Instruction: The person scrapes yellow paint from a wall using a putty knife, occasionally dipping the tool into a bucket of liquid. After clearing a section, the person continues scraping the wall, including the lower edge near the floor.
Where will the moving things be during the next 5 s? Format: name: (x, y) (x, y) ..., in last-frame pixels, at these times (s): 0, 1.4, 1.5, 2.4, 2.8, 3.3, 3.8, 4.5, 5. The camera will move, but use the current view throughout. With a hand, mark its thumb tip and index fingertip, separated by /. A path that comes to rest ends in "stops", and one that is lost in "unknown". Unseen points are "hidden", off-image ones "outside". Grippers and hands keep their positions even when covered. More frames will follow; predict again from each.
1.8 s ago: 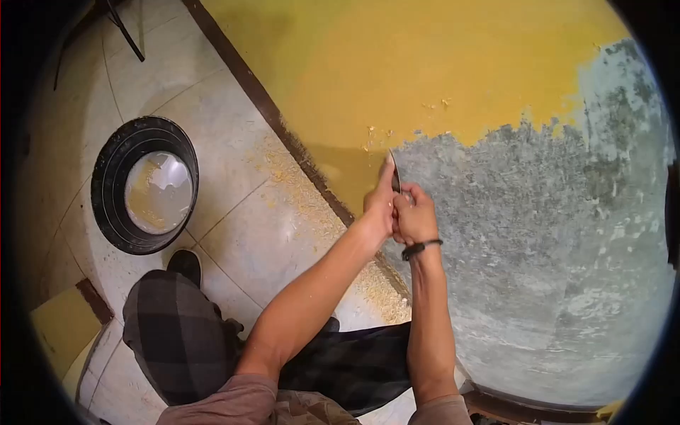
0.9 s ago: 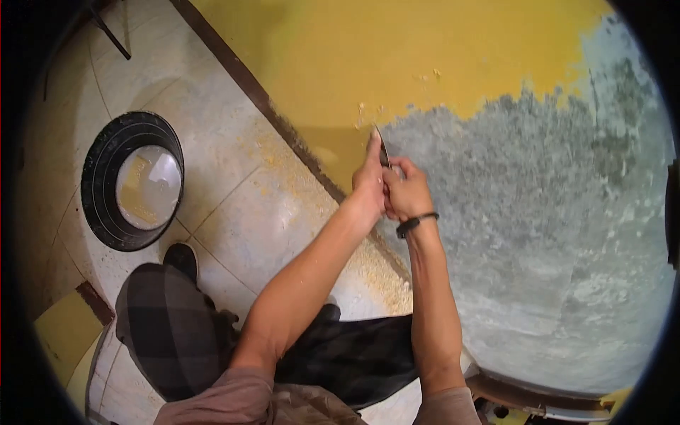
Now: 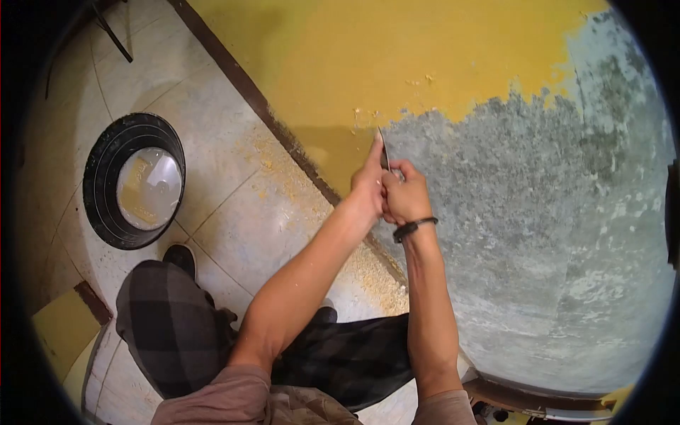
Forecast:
metal putty knife with wooden handle: (386, 161) (392, 157) (387, 155) (399, 165) (390, 147) (405, 155) (411, 159) (384, 131) (427, 194)
left hand: (375, 137)/(392, 164) (383, 129)/(391, 164) (381, 129)/(386, 165) (393, 132)/(396, 167) (385, 125)/(393, 154) (404, 125)/(404, 161) (406, 119)/(410, 154) (377, 109)/(384, 146) (430, 177)/(422, 215)
right hand: (386, 175)/(383, 170) (390, 169)/(389, 163) (385, 171)/(385, 165) (395, 174)/(396, 168) (390, 174)/(390, 168) (404, 165)/(404, 159) (406, 171)/(406, 166) (382, 147)/(384, 140) (423, 212)/(425, 183)

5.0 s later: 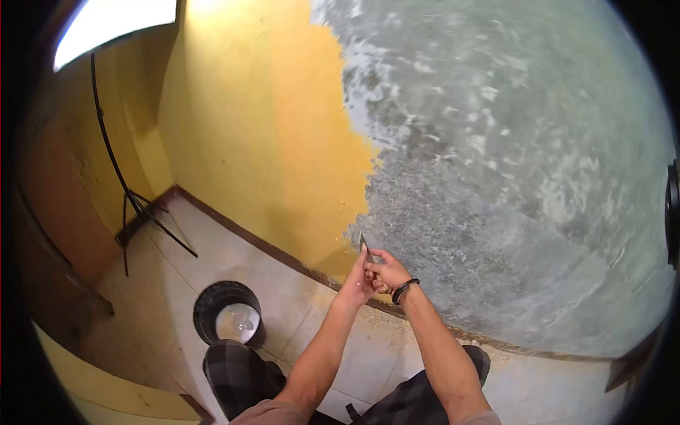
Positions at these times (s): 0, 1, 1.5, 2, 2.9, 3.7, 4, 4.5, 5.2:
metal putty knife with wooden handle: (369, 255) (369, 244) (363, 239) (360, 240) (360, 244) (362, 242) (359, 240) stops
left hand: (362, 246)/(373, 267) (362, 243)/(363, 241) (366, 234)/(357, 226) (362, 233)/(359, 228) (350, 229)/(363, 243) (354, 226)/(364, 246) (350, 224)/(362, 243) (346, 223)/(356, 243) (345, 225)/(355, 244)
right hand: (368, 265)/(370, 251) (373, 256)/(371, 238) (369, 248)/(367, 236) (360, 247)/(360, 238) (356, 250)/(359, 241) (356, 247)/(359, 240) (354, 246)/(357, 240) stops

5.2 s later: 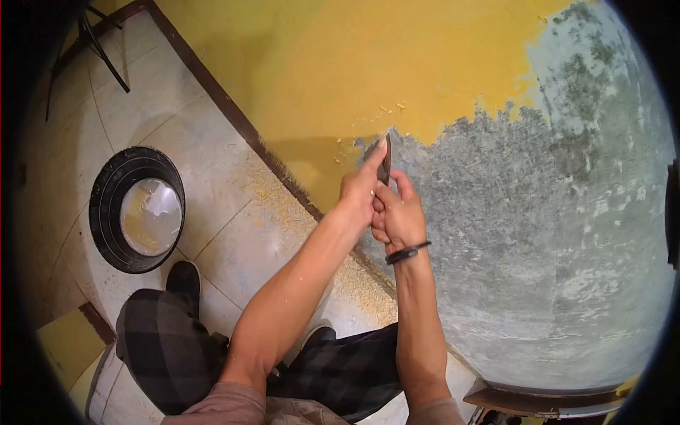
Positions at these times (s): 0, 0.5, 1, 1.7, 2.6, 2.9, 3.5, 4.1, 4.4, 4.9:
metal putty knife with wooden handle: (384, 174) (381, 176) (381, 180) (376, 161) (380, 169) (381, 165) (383, 165) (393, 167) (393, 169) (388, 165)
left hand: (381, 140)/(379, 175) (378, 140)/(378, 176) (379, 141)/(376, 176) (371, 131)/(375, 160) (378, 137)/(380, 170) (379, 134)/(381, 171) (383, 132)/(383, 165) (392, 134)/(393, 168) (393, 136)/(394, 169) (385, 132)/(383, 167)

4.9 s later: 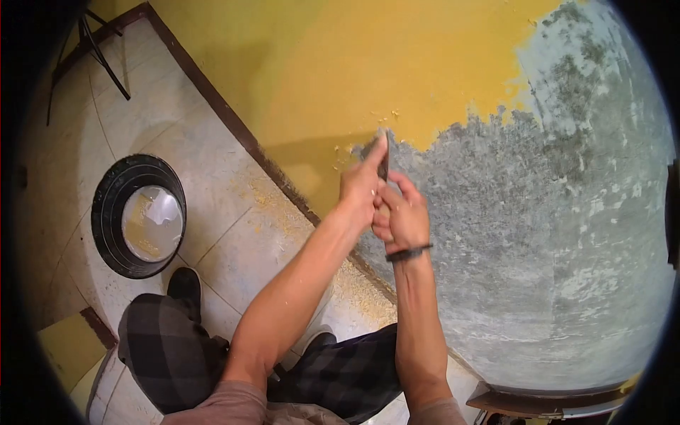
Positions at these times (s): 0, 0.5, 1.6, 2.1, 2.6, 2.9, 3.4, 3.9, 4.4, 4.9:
metal putty knife with wooden handle: (384, 171) (383, 170) (383, 176) (381, 173) (401, 191) (408, 197) (396, 180) (391, 177) (389, 173) (394, 165)
left hand: (381, 139)/(379, 173) (384, 141)/(377, 173) (382, 141)/(380, 172) (378, 138)/(381, 170) (405, 158)/(396, 188) (414, 159)/(402, 187) (398, 148)/(389, 179) (393, 148)/(389, 179) (388, 139)/(387, 168) (394, 133)/(389, 164)
right hand: (382, 184)/(383, 174) (382, 184)/(382, 175) (380, 187)/(382, 178) (379, 184)/(380, 173) (398, 205)/(399, 193) (403, 207)/(404, 196) (394, 194)/(394, 183) (388, 199)/(390, 191) (387, 192)/(389, 184) (390, 179)/(391, 170)

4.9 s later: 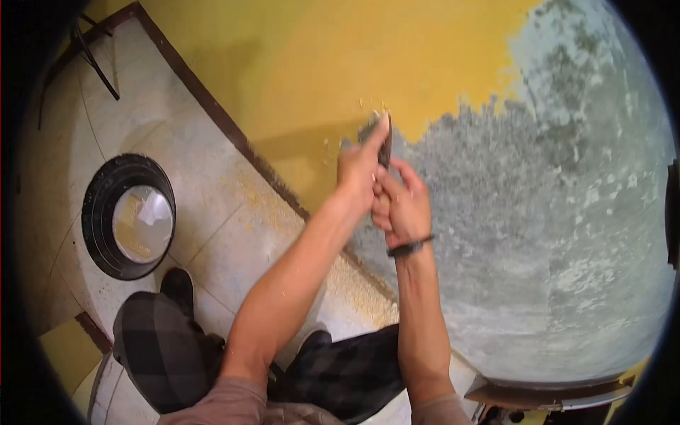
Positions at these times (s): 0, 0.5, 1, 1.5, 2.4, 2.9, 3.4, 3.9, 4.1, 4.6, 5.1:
metal putty knife with wooden handle: (385, 157) (398, 167) (396, 174) (388, 162) (439, 220) (338, 221) (133, 182) (137, 214) (141, 220) (304, 173) (420, 187)
left hand: (383, 124)/(379, 156) (398, 128)/(393, 163) (396, 132)/(388, 168) (386, 127)/(380, 162) (394, 254)/(386, 274) (322, 235)/(319, 254) (174, 222)/(186, 230) (100, 226)/(106, 229) (133, 230)/(132, 233) (250, 182)/(244, 166) (416, 172)/(403, 168)
right hand: (381, 171)/(382, 162) (394, 180)/(394, 171) (386, 176)/(388, 168) (381, 171)/(383, 163) (440, 242)/(434, 213) (346, 245)/(345, 216) (146, 201)/(149, 188) (142, 211)/(149, 206) (144, 217)/(151, 211) (316, 208)/(319, 177) (423, 205)/(425, 179)

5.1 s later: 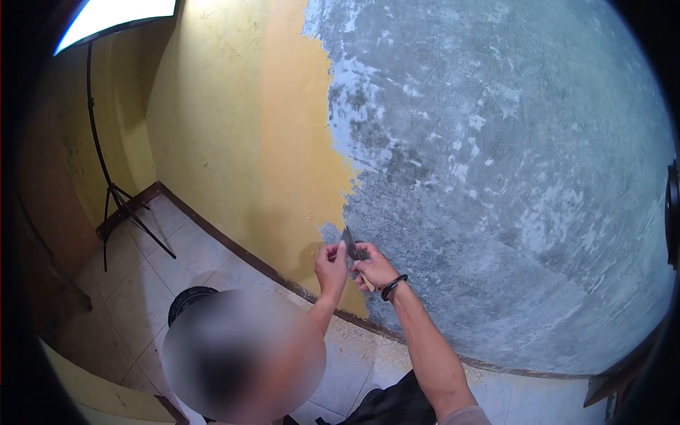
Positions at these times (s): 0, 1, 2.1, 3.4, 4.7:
right hand: (354, 260)/(356, 246) (350, 264)/(353, 250) (348, 262)/(350, 257) stops

